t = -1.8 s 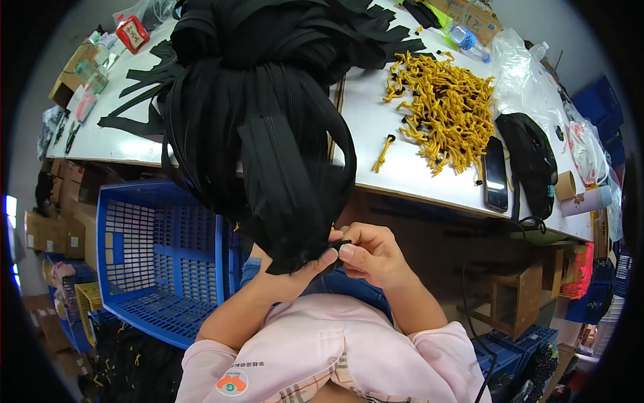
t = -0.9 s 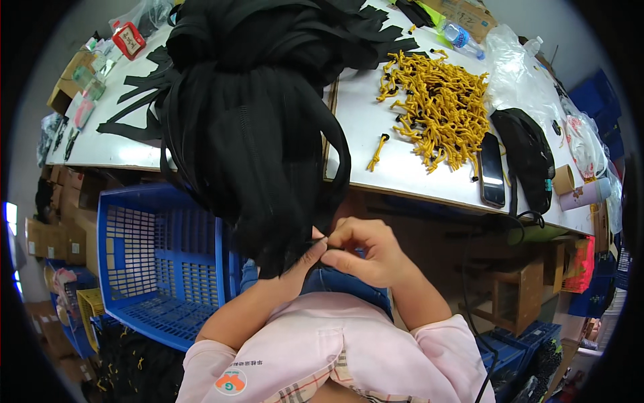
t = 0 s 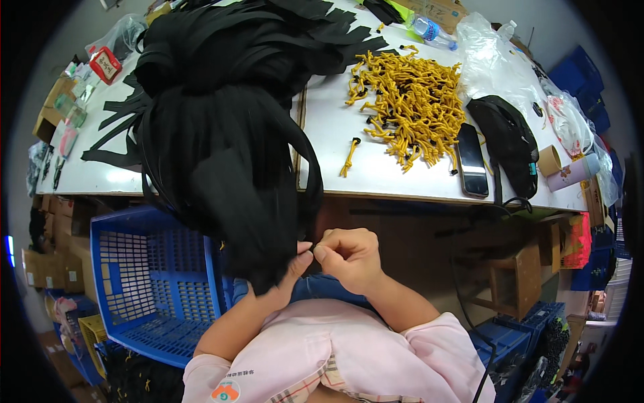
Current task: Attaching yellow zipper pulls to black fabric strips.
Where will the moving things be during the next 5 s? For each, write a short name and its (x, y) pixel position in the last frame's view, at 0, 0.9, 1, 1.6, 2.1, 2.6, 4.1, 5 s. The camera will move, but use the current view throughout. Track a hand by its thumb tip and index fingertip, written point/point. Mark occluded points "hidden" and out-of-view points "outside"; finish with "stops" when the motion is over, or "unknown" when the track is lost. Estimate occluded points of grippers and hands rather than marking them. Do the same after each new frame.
yellow cord zipper pull: hidden (388, 163) (384, 165) (330, 218) (312, 206) (313, 209) (294, 219) (302, 236)
left hand: (309, 256)/(306, 246) (305, 249)/(299, 231) (309, 251)/(303, 233) (312, 245)/(309, 237) (310, 253)/(308, 241) (309, 246)/(304, 233) (295, 248)/(283, 230) (296, 256)/(290, 235)
right hand: (317, 251)/(319, 258) (411, 159)/(406, 144) (395, 163)/(390, 149) (324, 235)/(318, 231) (320, 227)/(314, 234) (313, 225)/(316, 234) (304, 253)/(308, 241) (308, 254)/(308, 261)

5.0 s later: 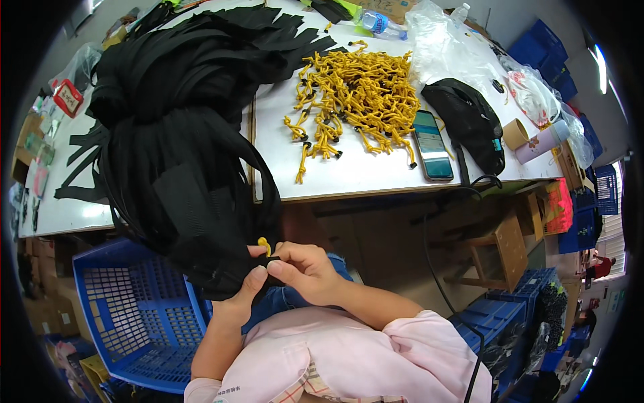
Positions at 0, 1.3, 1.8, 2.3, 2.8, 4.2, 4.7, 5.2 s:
left hand: (260, 268)/(252, 249) (282, 283)/(278, 259) (276, 258)/(271, 250) (273, 257)/(269, 250) (279, 252)/(271, 242) (275, 264)/(272, 250) (251, 249)/(251, 247) (281, 291)/(272, 256)
right hand: (272, 265)/(274, 271) (271, 269)/(274, 257) (282, 256)/(282, 260) (345, 151)/(347, 147) (307, 210)/(305, 206) (283, 261)/(285, 266) (279, 304)/(280, 298) (274, 262)/(267, 252)

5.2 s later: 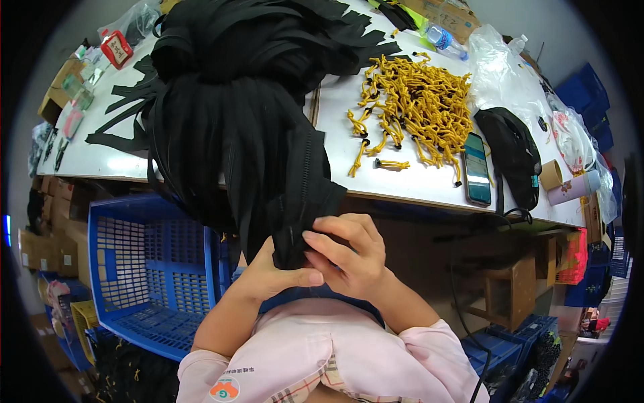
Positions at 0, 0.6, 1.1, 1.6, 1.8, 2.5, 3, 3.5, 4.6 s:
yellow cord zipper pull: (391, 164) (391, 164) (391, 164) (391, 164) (388, 157) (309, 215) (310, 225) hidden (326, 244)
left hand: (318, 278)/(314, 242) (299, 268)/(314, 243) (316, 245)/(310, 231) (314, 238)/(309, 233) (315, 239)/(313, 234) (319, 244)/(314, 231) (312, 243)/(316, 227) (315, 251)/(317, 235) (325, 274)/(322, 256)
right hand: (318, 248)/(318, 236) (315, 262)/(307, 240) (326, 240)/(326, 240) (364, 170)/(371, 169) (374, 170)/(378, 165) (327, 237)/(330, 229) (333, 248)/(335, 247) (328, 251)/(328, 257) (330, 272)/(329, 256)

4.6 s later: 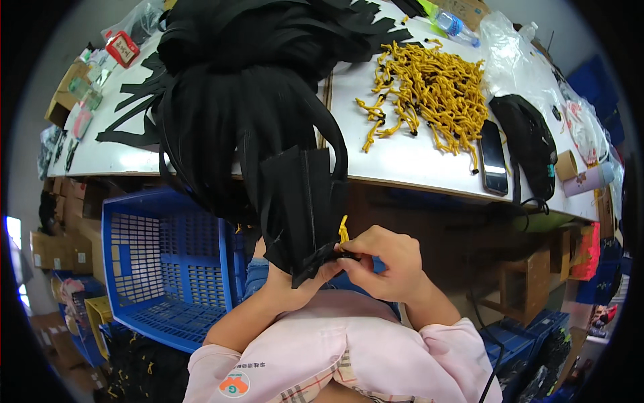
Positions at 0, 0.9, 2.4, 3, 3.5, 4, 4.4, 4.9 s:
yellow cord zipper pull: hidden hidden hidden (418, 125) (337, 196) (343, 210) (338, 208) (332, 213)
left hand: (342, 264)/(339, 245) (338, 266)/(339, 254) (334, 253)/(324, 242) (331, 233)/(328, 222) (336, 230)/(329, 217) (325, 232)/(321, 215) (327, 236)/(327, 215) (327, 238)/(327, 223)
right hand: (346, 261)/(347, 245) (342, 262)/(347, 250) (338, 247)/(337, 249) (415, 144)/(413, 132) (346, 225)/(347, 214) (339, 236)/(340, 231) (337, 238)/(340, 239) (338, 244)/(337, 245)

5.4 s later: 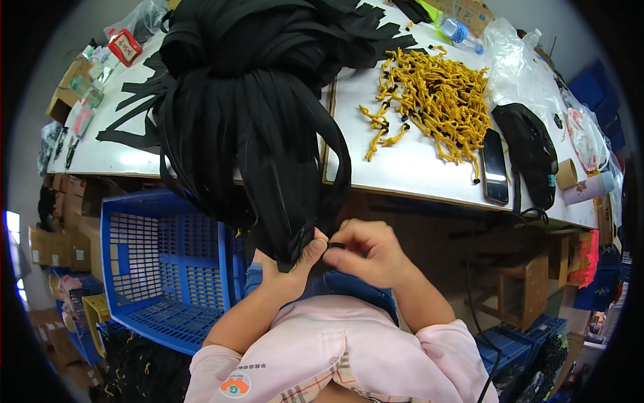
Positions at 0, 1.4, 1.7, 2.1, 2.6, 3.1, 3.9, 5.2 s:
yellow cord zipper pull: (394, 138) (394, 138) (394, 138) (357, 187) (328, 217) hidden hidden hidden
left hand: (324, 237)/(320, 237) (330, 256)/(329, 245) (323, 236)/(322, 228) (329, 232)/(326, 221) (330, 239)/(327, 222) (326, 247)/(329, 229) (319, 233)/(316, 226) (327, 230)/(325, 222)
right hand: (327, 265)/(333, 258) (333, 243)/(335, 252) (370, 161)/(379, 165) (373, 180)/(373, 171) (346, 238)/(339, 228) (346, 244)/(345, 246) (326, 255)/(330, 249) (394, 148)/(388, 136)

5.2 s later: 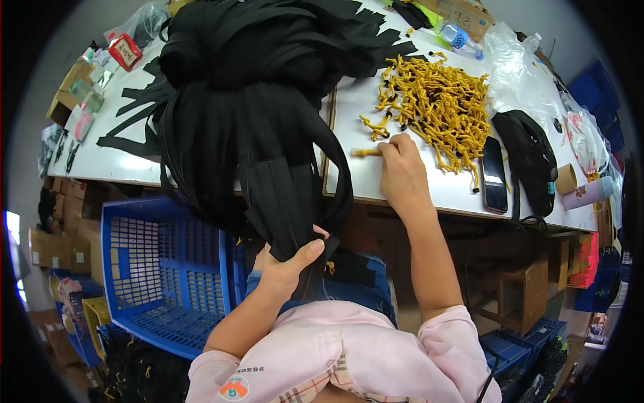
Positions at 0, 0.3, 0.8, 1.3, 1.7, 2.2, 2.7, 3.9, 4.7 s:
yellow cord zipper pull: (367, 152) (383, 146) (339, 223) (324, 228) (329, 262) (328, 240) hidden hidden hidden
left hand: (323, 242)/(322, 233) (330, 242)/(324, 230) (333, 255)/(331, 241) (323, 250)/(316, 232) (321, 255)/(322, 235) (330, 257)/(327, 241) (304, 231)/(303, 229) (336, 264)/(330, 248) (315, 240)/(317, 236)
right hand: (390, 157)/(384, 145) (388, 167)/(394, 163) (330, 248)/(341, 242) (334, 251)/(335, 240) (340, 252)/(341, 256) (340, 250)/(341, 260) (318, 293)/(318, 281) (327, 248)/(331, 242) (344, 208)/(344, 196)

